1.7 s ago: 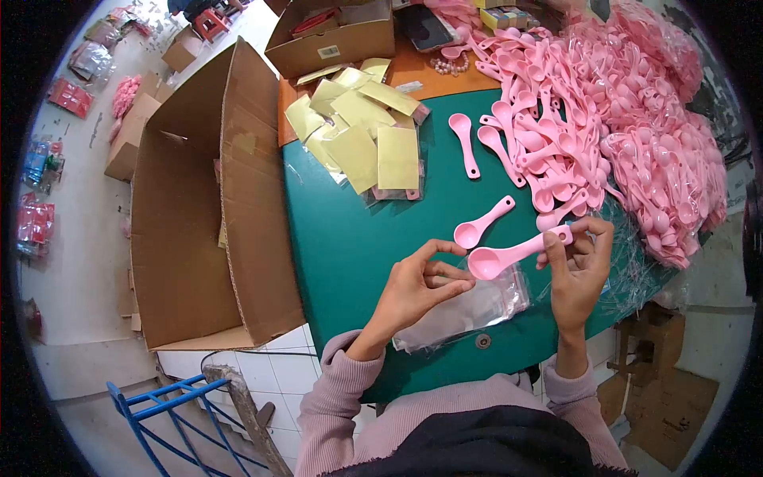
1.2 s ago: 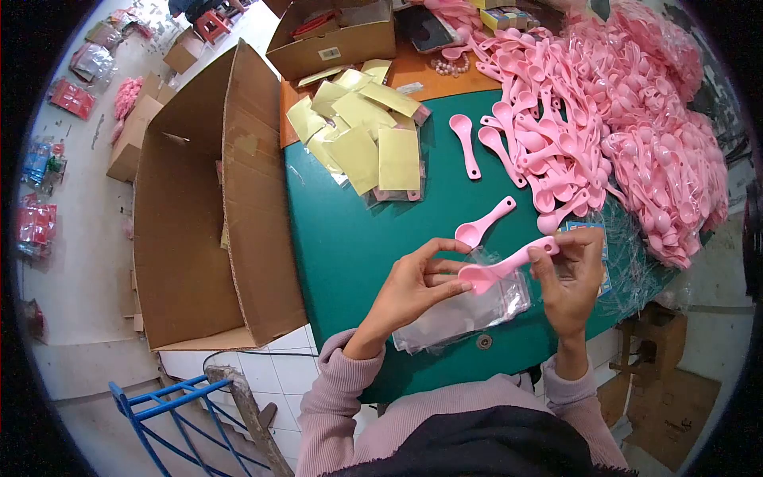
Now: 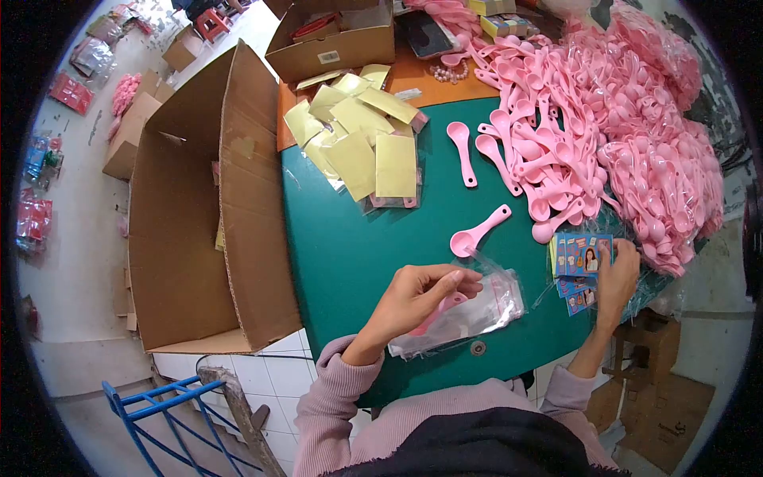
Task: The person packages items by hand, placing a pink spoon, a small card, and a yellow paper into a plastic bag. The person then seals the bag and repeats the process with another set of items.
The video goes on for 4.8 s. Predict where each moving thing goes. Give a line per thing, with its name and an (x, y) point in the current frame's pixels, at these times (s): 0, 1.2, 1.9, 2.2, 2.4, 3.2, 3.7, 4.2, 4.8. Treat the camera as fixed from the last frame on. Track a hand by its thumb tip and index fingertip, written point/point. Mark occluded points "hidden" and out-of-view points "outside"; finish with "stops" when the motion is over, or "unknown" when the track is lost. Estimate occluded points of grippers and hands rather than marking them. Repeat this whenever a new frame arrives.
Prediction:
pink plastic spoon: (439, 310) (454, 333) (450, 335) (449, 335) (449, 339) (466, 314) (452, 303) (439, 293) (434, 304)
clear plastic bag: (455, 298) (457, 320) (460, 319) (459, 319) (459, 322) (479, 306) (424, 280) (419, 283) (419, 292)
blue picture card with yellow back: (591, 255) (484, 314) (475, 314) (468, 315) (470, 316) (457, 302) (415, 262) (412, 265) (411, 270)
left hand: (461, 272)/(475, 277) (480, 314)/(486, 260) (474, 312)/(477, 290) (473, 310)/(473, 268) (478, 315)/(471, 260) (438, 322)/(435, 255) (412, 308)/(393, 273) (410, 347)/(397, 314) (399, 331)/(393, 306)
right hand: (606, 246)/(616, 243) (489, 317)/(485, 300) (500, 294)/(498, 290) (493, 300)/(486, 288) (480, 326)/(470, 310) (490, 303)/(497, 296) (451, 328)/(439, 297) (428, 357)/(427, 345) (513, 359)/(518, 343)

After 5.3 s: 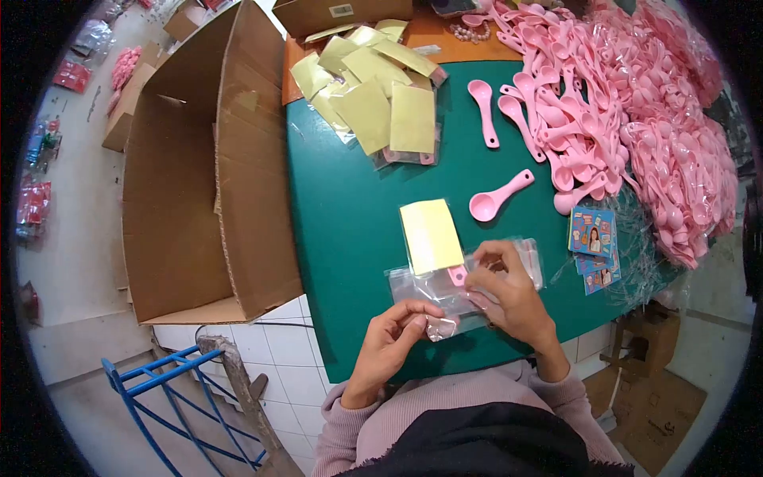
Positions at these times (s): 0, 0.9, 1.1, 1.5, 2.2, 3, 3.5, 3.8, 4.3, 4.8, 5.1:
pink plastic spoon: (458, 273) (463, 288) (464, 290) (427, 150) (421, 136) stops
pink plastic spoon: (501, 194) (501, 194) (501, 194) (504, 195) (543, 210) (523, 227) (534, 215) (513, 233) (465, 280) (462, 260) (470, 277)
clear plastic bag: (438, 256) (438, 260) (439, 260) (401, 121) (397, 110) stops
blue picture card with yellow back: (430, 236) (435, 250) (436, 251) (397, 111) (395, 103) stops
clear plastic bag: hidden hidden hidden hidden (459, 259) (458, 248) (457, 248) (459, 248) (477, 270) (477, 246) (480, 269)
blue picture card with yellow back: (593, 231) (593, 231) (593, 231) (593, 231) (593, 231) (593, 231) (593, 231) (593, 231) (593, 231) (603, 239) (553, 238)
left hand: (422, 316)/(435, 310) (430, 299)/(422, 297) (435, 307)/(430, 286) (404, 184)/(385, 131) (459, 255)/(456, 233) (474, 242)/(469, 207) (473, 238)/(464, 198) (477, 240)/(469, 197) (495, 234)/(502, 248) (487, 217)/(503, 227) (497, 240)/(507, 249)
right hand: (473, 302)/(472, 275) (471, 278)/(475, 270) (471, 283)/(468, 262) (530, 194)/(518, 168) (578, 218)/(582, 209) (572, 209)/(569, 201) (577, 210)/(576, 202) (556, 217)/(558, 206) (544, 236)/(528, 235) (619, 237)/(626, 234) (594, 239)/(600, 232)

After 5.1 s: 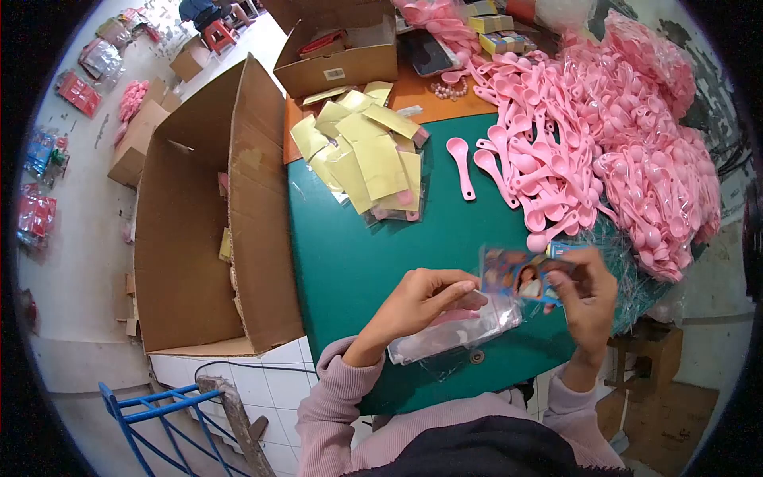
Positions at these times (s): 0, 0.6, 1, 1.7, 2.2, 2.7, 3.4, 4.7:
pink plastic spoon: (451, 316) (450, 319) (437, 337) (436, 328) (442, 314) (433, 325) (457, 304) (457, 250)
clear plastic bag: (455, 308) (455, 309) (451, 320) (453, 314) (449, 305) (450, 313) (465, 296) (463, 246)
blue picture card with yellow back: (522, 275) (510, 298) (487, 314) (480, 312) (486, 293) (487, 306) (468, 289) (455, 240)
left hand: (468, 283)/(480, 289) (473, 291)/(480, 293) (478, 307)/(491, 291) (477, 297)/(471, 296) (470, 300)/(463, 291) (470, 302)/(468, 292) (450, 299)/(440, 270) (419, 268)/(407, 232)
right hand: (555, 272)/(561, 265) (529, 289)/(534, 280) (502, 313)/(513, 299) (494, 306)/(506, 295) (510, 288)/(520, 280) (504, 299)/(514, 287) (491, 288)/(481, 276) (483, 250)/(485, 247)

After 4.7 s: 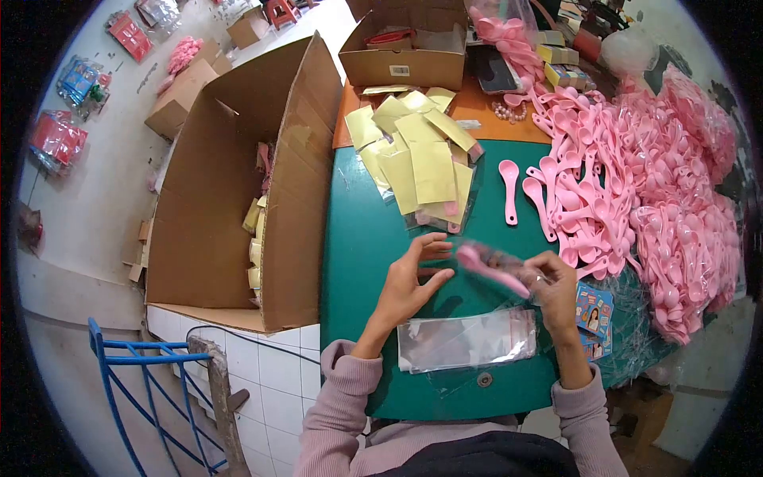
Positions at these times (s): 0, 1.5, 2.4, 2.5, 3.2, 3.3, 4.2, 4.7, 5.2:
clear plastic bag: (498, 268) (487, 257) (489, 258) (490, 257) (488, 255) (490, 255) (484, 256) (484, 256) (438, 185)
blue picture card with yellow back: (492, 261) (491, 242) (494, 246) (496, 245) (490, 241) (490, 241) (484, 250) (484, 251) (437, 174)
left hand: (452, 281)/(447, 242) (460, 298)/(462, 255) (461, 282)/(473, 273) (462, 281)/(474, 276) (465, 295)/(474, 272) (467, 293)/(472, 271) (466, 283)/(461, 275) (466, 282)/(467, 253) (427, 254)/(420, 235)
right hand: (517, 276)/(520, 273) (474, 312)/(478, 298) (598, 281)/(602, 269) (592, 272)/(606, 248) (499, 288)/(504, 275) (502, 290)/(509, 277) (502, 272)/(509, 273) (504, 273)/(505, 253) (418, 233)/(424, 177)

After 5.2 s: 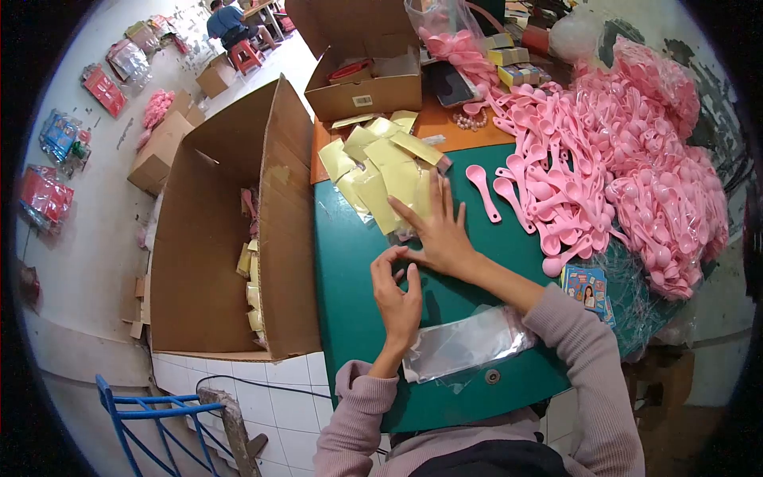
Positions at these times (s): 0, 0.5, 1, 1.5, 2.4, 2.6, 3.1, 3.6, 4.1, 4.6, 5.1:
pink plastic spoon: (483, 192) (483, 192) (497, 206) (492, 253) (502, 233) (499, 254) (512, 251) (515, 258) (494, 282) (485, 277) (446, 302)
clear plastic bag: (411, 200) (385, 136) (391, 140) stops
blue picture card with yellow back: (408, 191) (384, 131) stops
clear plastic bag: hidden (476, 299) (478, 291) (457, 296) (456, 278) (458, 285) (462, 295) (465, 289) (471, 289) (477, 280) (459, 279)
pile of yellow packets: (384, 171) (370, 148) (378, 151) stops
pink plastic spoon: hidden hidden hidden (516, 235) (523, 295) stops
bunch of pink spoons: (548, 200) (548, 200) (554, 202) (551, 224) (537, 220) stops
left hand: (412, 267)/(403, 250) (414, 266)/(407, 252) (465, 302)/(457, 273) (449, 288)/(446, 277) (456, 266)/(457, 266) (463, 274)/(465, 271) (471, 285)/(474, 277) (467, 278)/(470, 265) (474, 282)/(477, 265) (477, 266)/(473, 282) (460, 245)/(480, 259)
right hand: (401, 250)/(397, 196) (377, 177)/(378, 124) (494, 217)/(502, 179) (498, 274)/(500, 248) (510, 248)/(505, 236) (515, 245)/(510, 239) (527, 240)/(525, 239) (518, 250)/(528, 238) (504, 264)/(503, 256) (514, 262)/(516, 246) (596, 293)/(614, 277)

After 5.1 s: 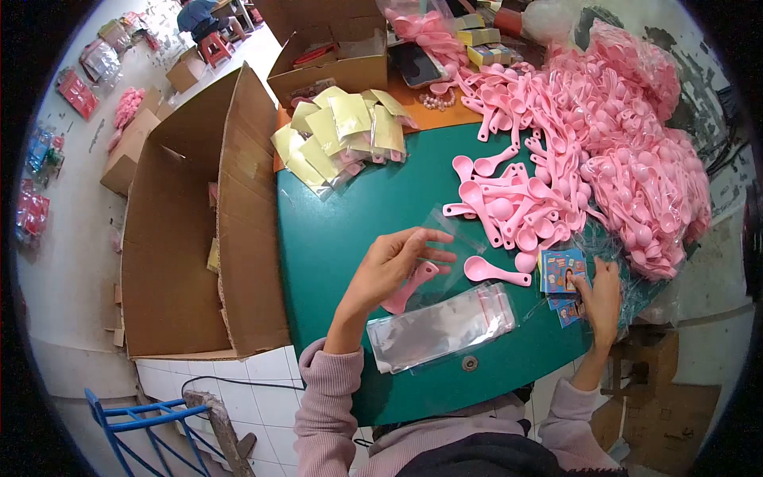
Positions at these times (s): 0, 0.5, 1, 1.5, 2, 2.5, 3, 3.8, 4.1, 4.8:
pink plastic spoon: (410, 287) (414, 290) (419, 291) (416, 289) (415, 285) (436, 305) (429, 283) (430, 268) (430, 263) (434, 251)
clear plastic bag: (424, 262) (434, 264) (433, 273) (429, 270) (427, 266) (447, 289) (444, 270) (418, 248) (414, 245) (415, 236)
blue picture card with yellow back: (565, 271) (573, 272) (490, 264) (482, 260) (478, 252) (463, 283) (436, 265) (414, 236) (411, 231) (411, 222)
left hand: (424, 226)/(447, 240) (437, 241)/(454, 252) (445, 249)/(455, 256) (440, 245)/(449, 255) (436, 242)/(442, 255) (463, 272)/(464, 246) (411, 283)/(419, 241) (415, 295)/(397, 250) (419, 295)/(393, 244) (415, 286)/(397, 248)
right hand: (575, 274)/(593, 257) (593, 271)/(600, 263) (526, 247)/(522, 238) (517, 243)/(516, 235) (513, 239)/(512, 230) (471, 286)/(475, 272) (469, 271)/(484, 264) (428, 303)/(424, 284) (430, 294)/(432, 284) (429, 291)/(428, 276)

